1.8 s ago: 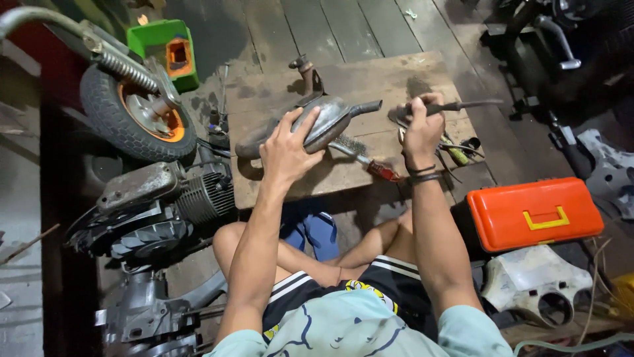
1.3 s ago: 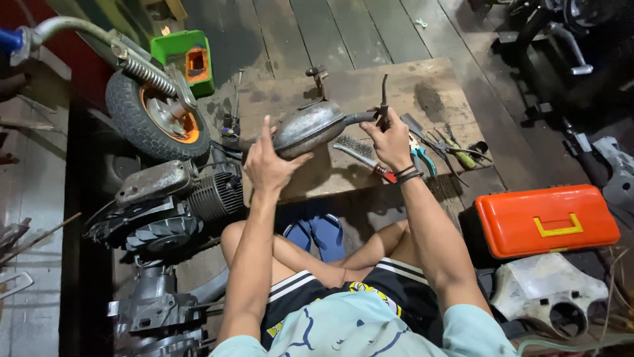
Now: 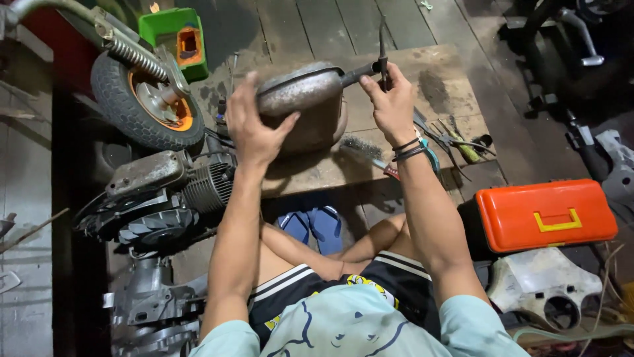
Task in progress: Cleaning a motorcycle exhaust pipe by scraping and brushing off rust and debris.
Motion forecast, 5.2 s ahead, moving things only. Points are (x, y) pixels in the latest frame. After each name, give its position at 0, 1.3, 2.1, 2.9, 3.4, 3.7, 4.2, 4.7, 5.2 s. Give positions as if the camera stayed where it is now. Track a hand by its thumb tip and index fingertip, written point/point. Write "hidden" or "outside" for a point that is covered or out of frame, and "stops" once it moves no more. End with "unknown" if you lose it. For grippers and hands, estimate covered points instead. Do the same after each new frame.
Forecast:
rusty metal exhaust muffler: (301, 99) (304, 91) (308, 94) (306, 93) (307, 93) (309, 102) (318, 124) stops
dark metal scraper with pointed tang: (383, 60) (374, 58) (366, 60) (390, 71) (413, 85) (426, 123) (404, 135) (402, 132) (395, 125)
left hand: (301, 114)/(254, 74) (326, 102)/(298, 62) (327, 106)/(302, 67) (325, 107)/(303, 68) (327, 105)/(302, 68) (333, 116)/(307, 80) (327, 150)/(313, 104) stops
right hand: (363, 76)/(366, 71) (390, 68)/(393, 64) (380, 69)/(380, 70) (400, 71)/(398, 71) (416, 87)/(414, 85) (402, 120)/(405, 119) (397, 125)/(405, 135) (392, 124)/(399, 135) (386, 117)/(395, 130)

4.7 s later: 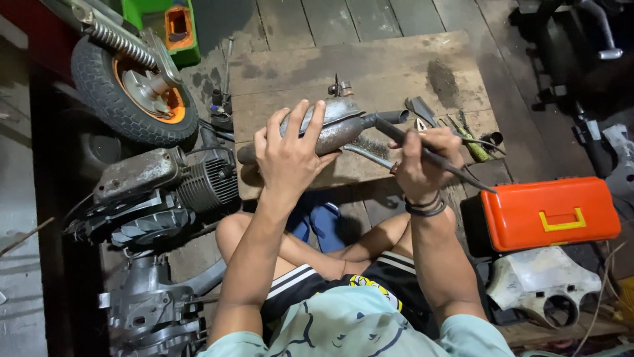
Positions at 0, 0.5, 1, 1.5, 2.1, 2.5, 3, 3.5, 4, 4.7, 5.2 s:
rusty metal exhaust muffler: (325, 125) (326, 126) (325, 123) (323, 122) (323, 121) (322, 121) (322, 116) (309, 117) (314, 121) (316, 114) (313, 109)
dark metal scraper with pointed tang: (430, 155) (426, 148) (421, 144) (434, 155) (416, 140) (413, 140) (418, 153) stops
left hand: (335, 153)/(321, 105) (335, 153)/(321, 106) (336, 152)/(321, 105) (338, 142)/(319, 100) (340, 140)/(319, 99) (340, 137)/(316, 97) (336, 134)/(314, 92) (291, 159)/(269, 119) (310, 159)/(279, 97) (291, 147)/(287, 105) (289, 141)/(293, 104)
right hand: (407, 130)/(414, 141) (401, 123)/(411, 136) (399, 122)/(405, 132) (434, 124)/(441, 122) (414, 138)/(422, 130) (422, 133)/(422, 132) (398, 99)/(408, 73) (385, 99)/(390, 84) (387, 109)/(392, 93) (385, 107)/(392, 88) (371, 101)/(378, 87)

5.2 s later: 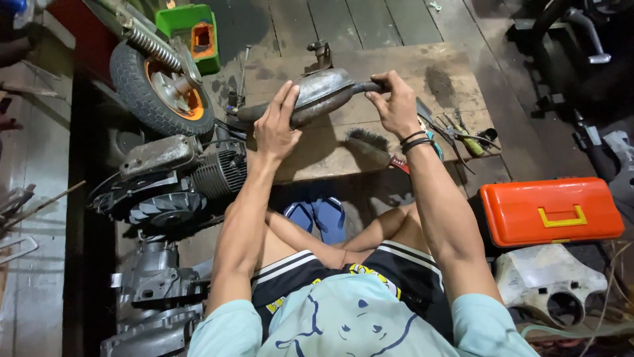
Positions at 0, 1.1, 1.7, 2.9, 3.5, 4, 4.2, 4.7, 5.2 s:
rusty metal exhaust muffler: (316, 96) (323, 84) (321, 93) (320, 92) (319, 92) (319, 87) (318, 85) (321, 89) (322, 94)
red-handled wire brush: (383, 154) (384, 152) (428, 117) (402, 130) (366, 91) (365, 80) (373, 114) (375, 120) (374, 121)
left hand: (294, 127)/(297, 89) (321, 117)/(312, 70) (319, 125)/(311, 78) (318, 126)/(311, 78) (319, 124)/(313, 78) (319, 119)/(311, 73) (318, 116)/(310, 70) (320, 120)/(316, 76) (323, 125)/(319, 83)
right hand: (368, 91)/(374, 77) (392, 166)/(403, 156) (434, 134)/(424, 135) (393, 136)/(393, 134) (372, 97)/(370, 107) (371, 89)/(366, 100) (376, 123)/(375, 130) (380, 128)/(378, 135) (378, 132)/(378, 139)

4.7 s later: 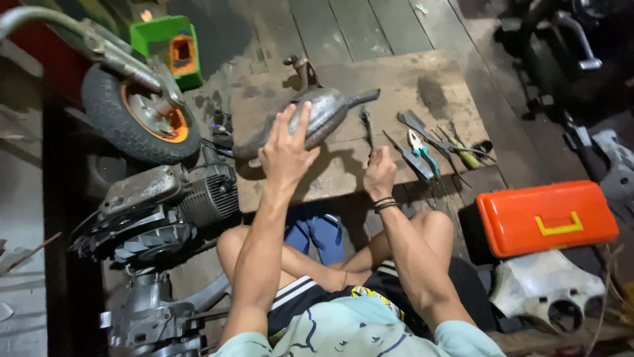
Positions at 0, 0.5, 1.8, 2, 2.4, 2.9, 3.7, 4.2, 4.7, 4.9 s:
rusty metal exhaust muffler: (315, 117) (316, 122) (311, 116) (307, 104) (308, 106) (309, 106) (310, 106) (309, 104) (299, 100) (302, 98)
red-handled wire brush: (371, 141) (370, 142) (365, 111) (374, 128) (367, 121) (363, 117) (370, 101) (365, 98) (349, 104) (382, 105)
left hand: (315, 147)/(309, 105) (318, 152)/(312, 112) (310, 146)/(303, 102) (306, 135)/(294, 88) (307, 138)/(297, 90) (308, 138)/(297, 89) (309, 139)/(298, 89) (308, 136)/(296, 89) (302, 130)/(290, 82) (301, 129)/(289, 80)
right hand: (377, 149)/(375, 156) (376, 154)/(375, 160) (371, 122)/(367, 127) (379, 136)/(379, 141) (372, 130)/(372, 138) (366, 126)/(366, 131) (379, 111)/(372, 121) (373, 104)/(368, 117) (352, 113)/(361, 117) (388, 108)/(395, 119)

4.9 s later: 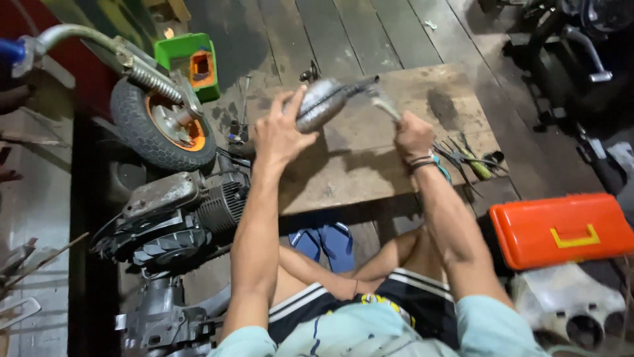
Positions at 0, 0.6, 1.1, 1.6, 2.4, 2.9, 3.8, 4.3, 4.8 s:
rusty metal exhaust muffler: (315, 106) (310, 108) (317, 115) (330, 137) (331, 137) (333, 140) (335, 144) (331, 145) (330, 138)
red-handled wire brush: (392, 113) (413, 122) (417, 125) (397, 149) (397, 126) (385, 147) (386, 169) (404, 156) (416, 148)
left hand: (314, 136)/(303, 89) (307, 138)/(298, 87) (315, 146)/(306, 98) (346, 170)/(343, 137) (346, 168)/(343, 136) (348, 173)/(348, 140) (354, 176)/(356, 147) (349, 180)/(351, 152) (343, 176)/(344, 143)
right hand: (398, 116)/(404, 127) (416, 129)/(421, 140) (420, 134)/(422, 140) (402, 162)/(397, 174) (400, 140)/(386, 147) (388, 162)/(379, 158) (388, 180)/(386, 176) (404, 170)/(399, 163) (424, 161)/(409, 163)

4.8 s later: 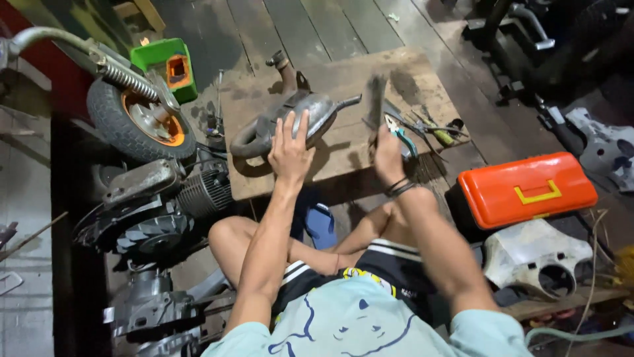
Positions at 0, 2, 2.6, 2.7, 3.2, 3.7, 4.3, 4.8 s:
rusty metal exhaust muffler: (300, 119) (303, 152) (307, 161) (308, 163) (317, 162) (314, 163) (314, 163) (309, 152)
red-handled wire brush: (376, 117) (367, 101) (368, 82) (364, 85) (394, 106) (393, 106) (397, 121) (390, 93)
left hand: (311, 149)/(306, 113) (318, 183)/(308, 157) (265, 181)/(254, 158) (256, 182)/(242, 159) (295, 172)/(290, 157) outside/(621, 356) (452, 246)/(494, 231) (290, 117)/(286, 111)
right hand: (384, 127)/(373, 133) (359, 108)/(381, 109) (373, 93)/(381, 89) (370, 95)/(377, 94) (398, 116)/(402, 112) (401, 115)/(406, 121) (403, 131)/(409, 135) (391, 91)/(388, 89)

